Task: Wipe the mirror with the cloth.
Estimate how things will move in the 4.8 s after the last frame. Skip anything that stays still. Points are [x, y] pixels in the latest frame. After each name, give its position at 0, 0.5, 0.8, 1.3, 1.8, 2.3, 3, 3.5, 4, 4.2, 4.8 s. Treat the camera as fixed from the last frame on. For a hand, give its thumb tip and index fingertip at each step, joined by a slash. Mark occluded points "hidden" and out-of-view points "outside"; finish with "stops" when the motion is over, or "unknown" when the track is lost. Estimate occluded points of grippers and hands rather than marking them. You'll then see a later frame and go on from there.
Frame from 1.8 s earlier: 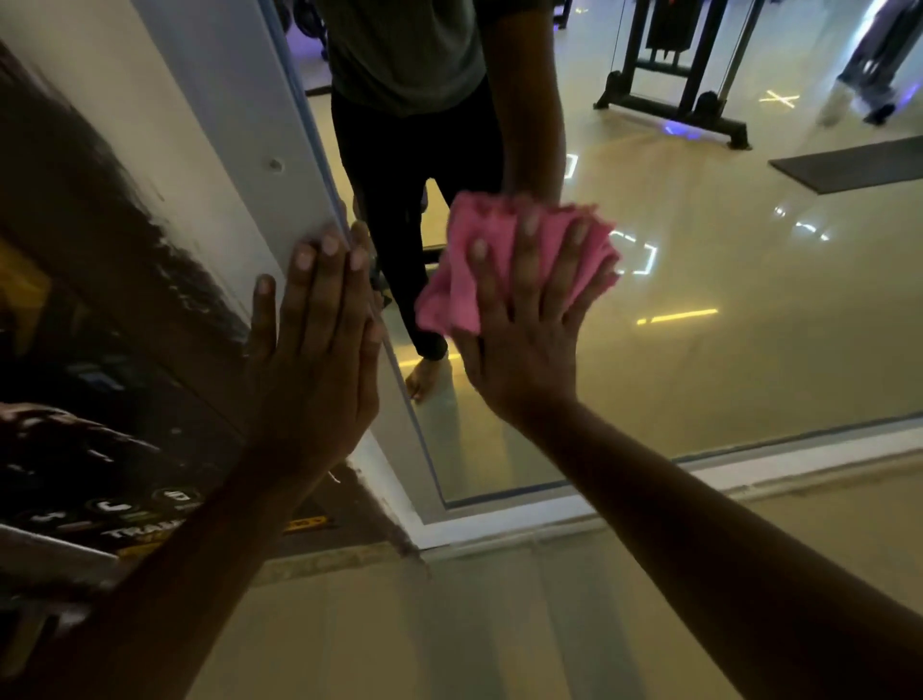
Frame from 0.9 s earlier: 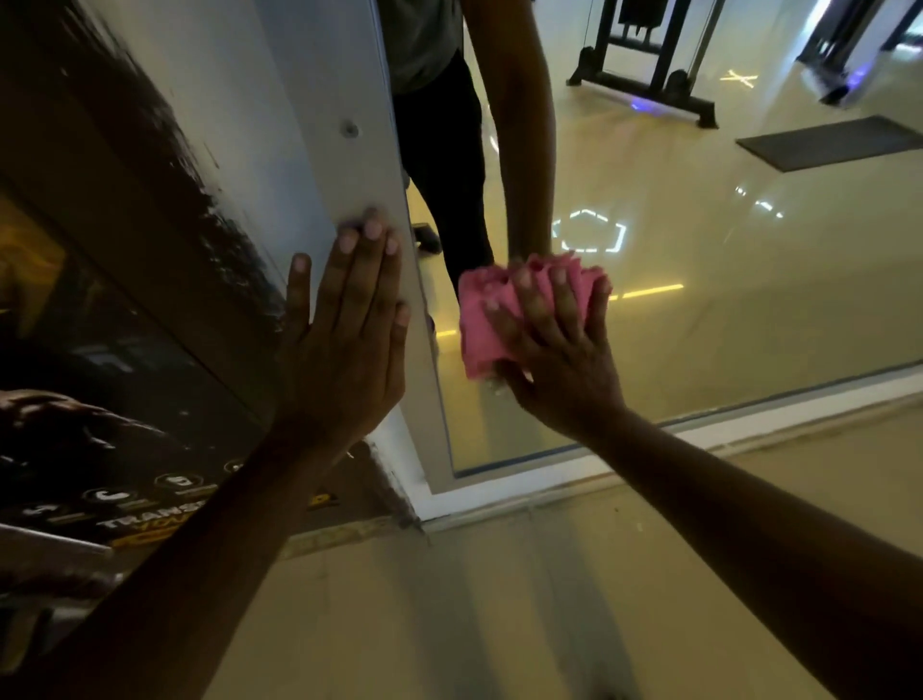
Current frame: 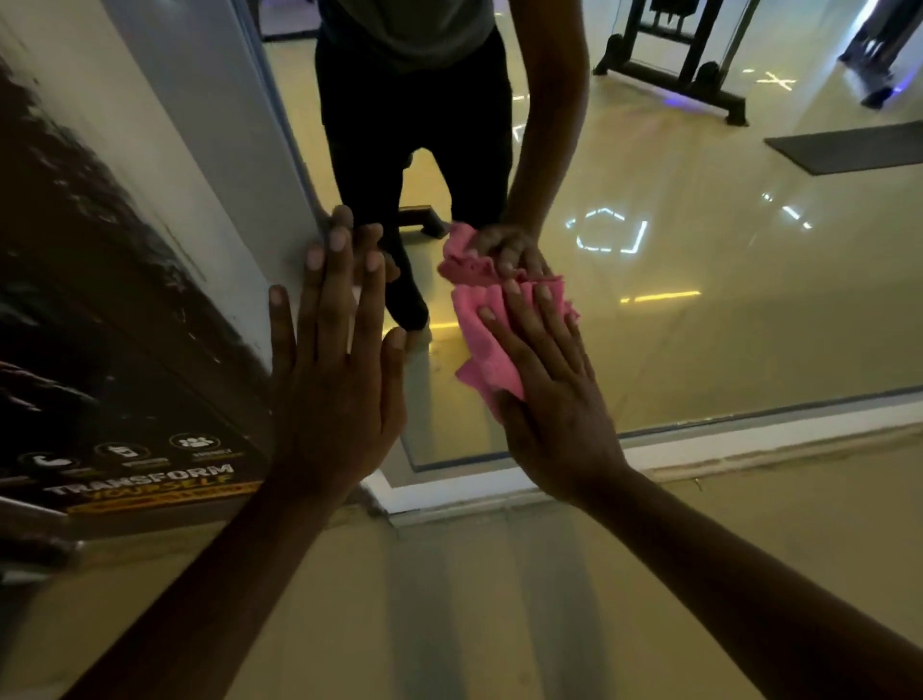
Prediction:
pink cloth: [511, 338] [491, 444] [459, 434] [470, 421] [464, 397] [463, 393] [445, 380] [485, 374] [464, 327] [492, 400] [497, 380]
left hand: [393, 323]/[357, 252] [475, 394]/[468, 392] [433, 409]/[417, 390] [437, 418]/[423, 419] [443, 395]/[425, 387] [497, 390]/[454, 364] [475, 369]/[442, 344] [525, 377]/[510, 338] [497, 322]/[476, 285] [578, 420]/[579, 396] [528, 378]/[508, 336]
right hand: [488, 373]/[495, 306] [545, 352]/[481, 379] [491, 400]/[489, 397] [492, 389]/[500, 375] [493, 372]/[514, 342] [554, 346]/[584, 304] [552, 344]/[583, 307] [592, 338]/[630, 288] [595, 343]/[629, 288] [605, 341]/[627, 290] [625, 341]/[656, 297]

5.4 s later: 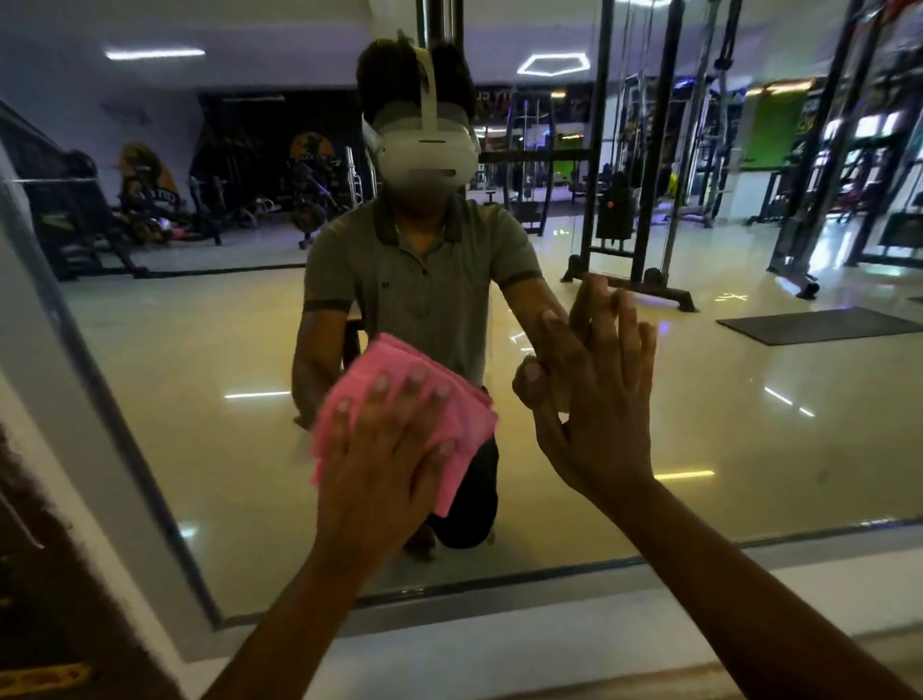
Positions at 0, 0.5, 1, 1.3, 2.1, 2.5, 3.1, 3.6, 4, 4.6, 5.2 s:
pink cloth: [404, 424] [474, 321] [551, 386] [622, 402] [678, 351] [808, 297] [889, 282] outside outside outside outside
left hand: [403, 399]/[357, 350] [535, 352]/[515, 279] [589, 393]/[575, 332] [652, 417]/[642, 361] [704, 344]/[679, 288] [852, 314]/[839, 252] outside/[912, 226] outside outside outside outside
right hand: [539, 364]/[566, 303] [600, 315]/[634, 250] [726, 343]/[755, 275] [743, 366]/[803, 285] [842, 332]/[908, 264] [919, 299]/outside outside outside outside outside outside

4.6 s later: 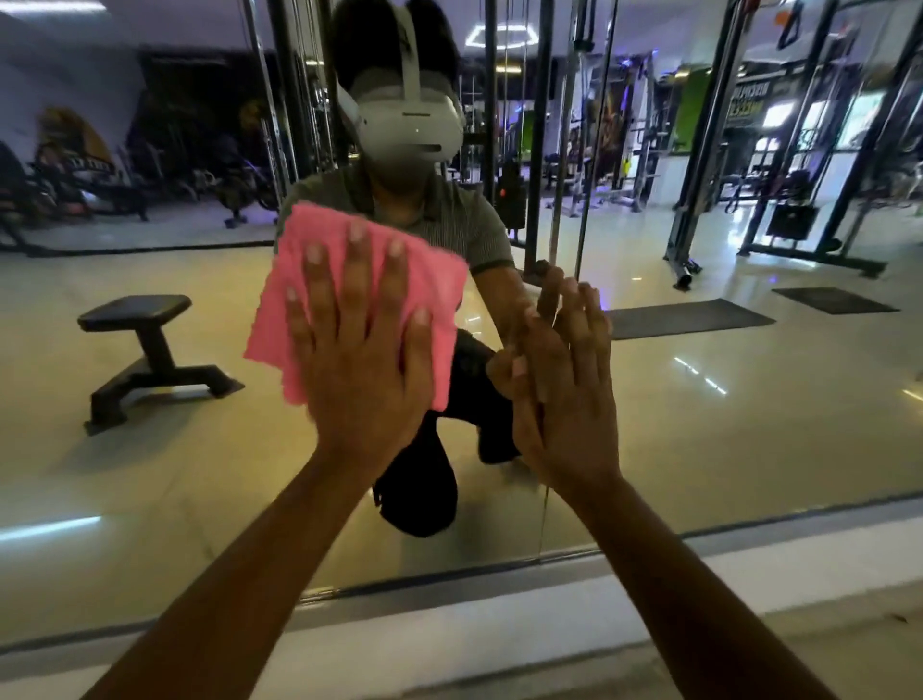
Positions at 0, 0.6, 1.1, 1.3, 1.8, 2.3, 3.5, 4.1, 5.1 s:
pink cloth: [358, 307] [531, 367] [659, 378] [659, 307] [655, 439] [638, 457] [790, 414] [895, 363] outside
left hand: [407, 310]/[369, 242] [569, 364]/[544, 304] [688, 392]/[707, 336] [694, 312]/[693, 251] [674, 450]/[687, 405] [655, 473]/[672, 432] [807, 428]/[837, 382] [909, 374]/outside outside/[917, 319]
right hand: [529, 356]/[545, 301] [654, 367]/[692, 300] [781, 341]/[807, 280] [791, 338]/[827, 275] [776, 382]/[804, 330] [774, 397]/[802, 344] outside outside outside

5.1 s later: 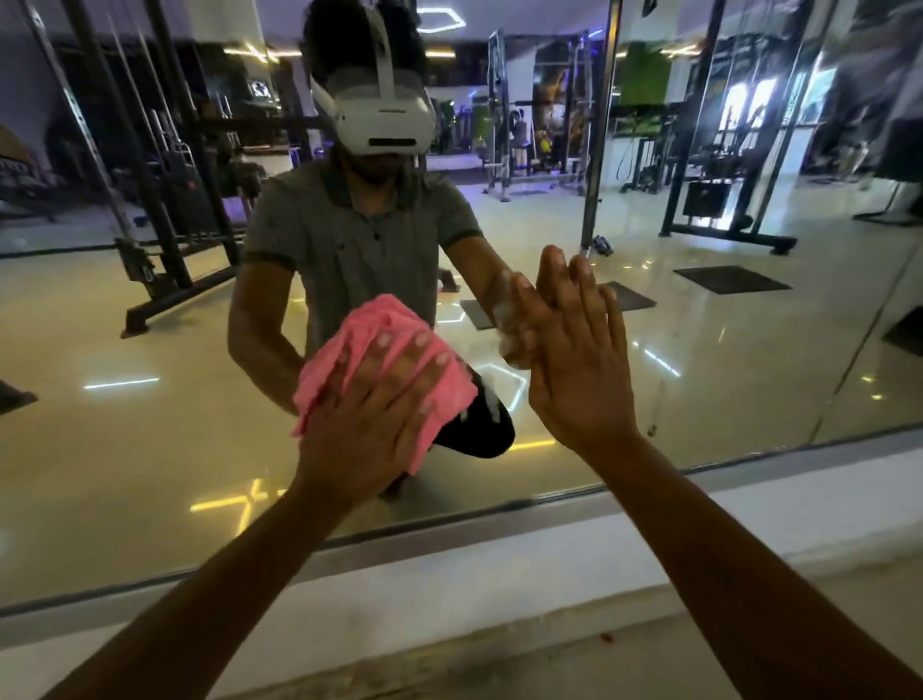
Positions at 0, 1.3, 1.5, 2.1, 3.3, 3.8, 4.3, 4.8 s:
pink cloth: [384, 381] [491, 309] [519, 390] [614, 311] outside outside outside [851, 182]
left hand: [391, 351]/[362, 303] [528, 324]/[520, 268] [544, 405]/[562, 359] [638, 328]/[646, 275] [832, 26]/outside outside outside [893, 206]/[911, 140]
right hand: [536, 330]/[539, 272] [655, 327]/[664, 273] [658, 325]/[686, 267] [734, 306]/[752, 255] [909, 27]/outside outside outside outside

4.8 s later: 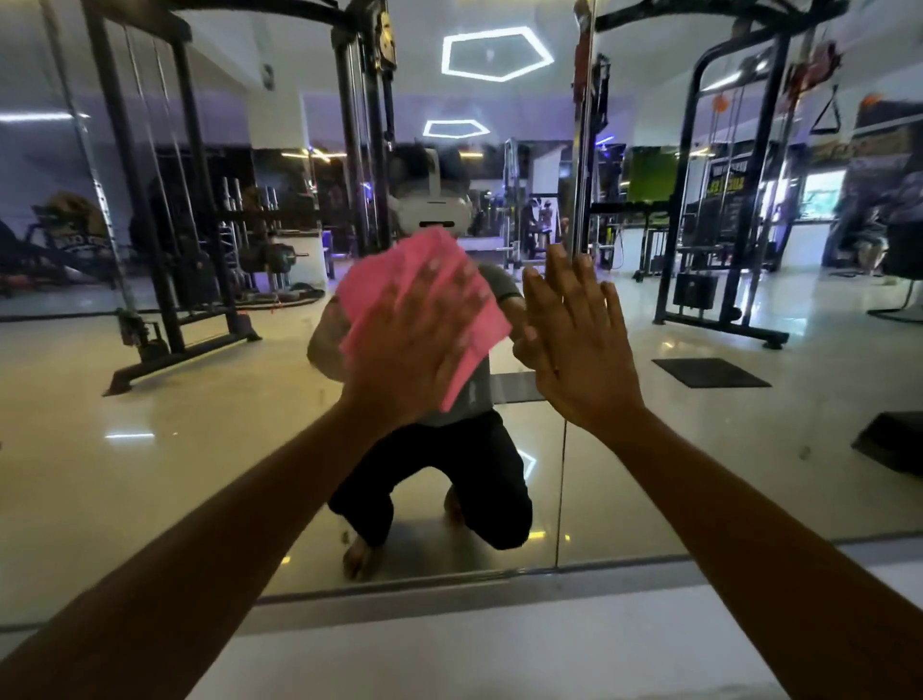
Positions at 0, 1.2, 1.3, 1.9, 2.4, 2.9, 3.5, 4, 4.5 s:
pink cloth: [423, 315] [449, 376] [434, 411] [273, 489] [306, 461] [403, 419] [478, 380] [486, 543] [518, 608]
left hand: [471, 336]/[478, 280] [493, 398]/[497, 351] [460, 432]/[467, 388] [313, 499]/[295, 466] [351, 471]/[326, 428] [416, 412]/[391, 367] [505, 402]/[528, 356] [442, 495]/[463, 501] [495, 601]/[488, 612]
right hand: [537, 324]/[543, 262] [556, 354]/[566, 302] [527, 358]/[535, 309] [396, 411]/[410, 360] [414, 425]/[438, 373] [527, 409]/[537, 358] [579, 407]/[582, 353] [509, 508]/[505, 508] [543, 574]/[551, 575]

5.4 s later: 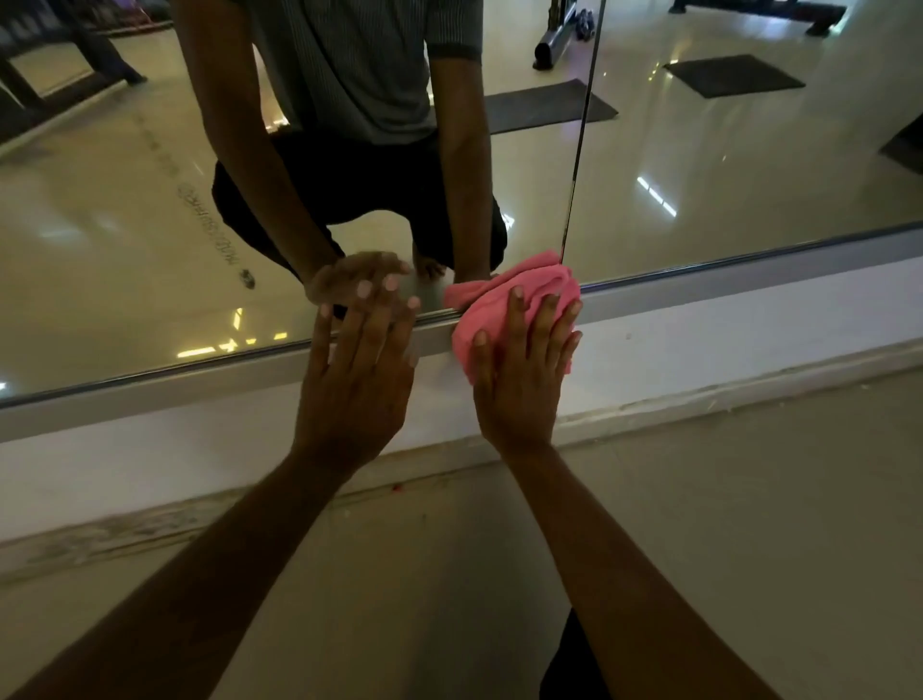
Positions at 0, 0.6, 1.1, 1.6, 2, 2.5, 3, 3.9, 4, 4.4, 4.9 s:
pink cloth: [518, 325] [495, 320] [518, 312] [485, 320] [510, 319] [450, 328] [415, 326] [247, 366] [180, 354] [93, 379] outside
left hand: [407, 355]/[395, 297] [394, 346]/[385, 296] [392, 345]/[362, 292] [396, 346]/[368, 295] [354, 351]/[312, 303] [344, 355]/[310, 307] [238, 386]/[192, 334] [21, 422]/outside [10, 424]/outside outside outside
right hand: [480, 339]/[527, 295] [460, 342]/[504, 299] [481, 327]/[535, 290] [452, 341]/[494, 290] [477, 320]/[539, 288] [410, 350]/[446, 299] [389, 347]/[400, 297] [244, 402]/[189, 363] [174, 390]/[127, 343] [90, 417]/[27, 378] outside

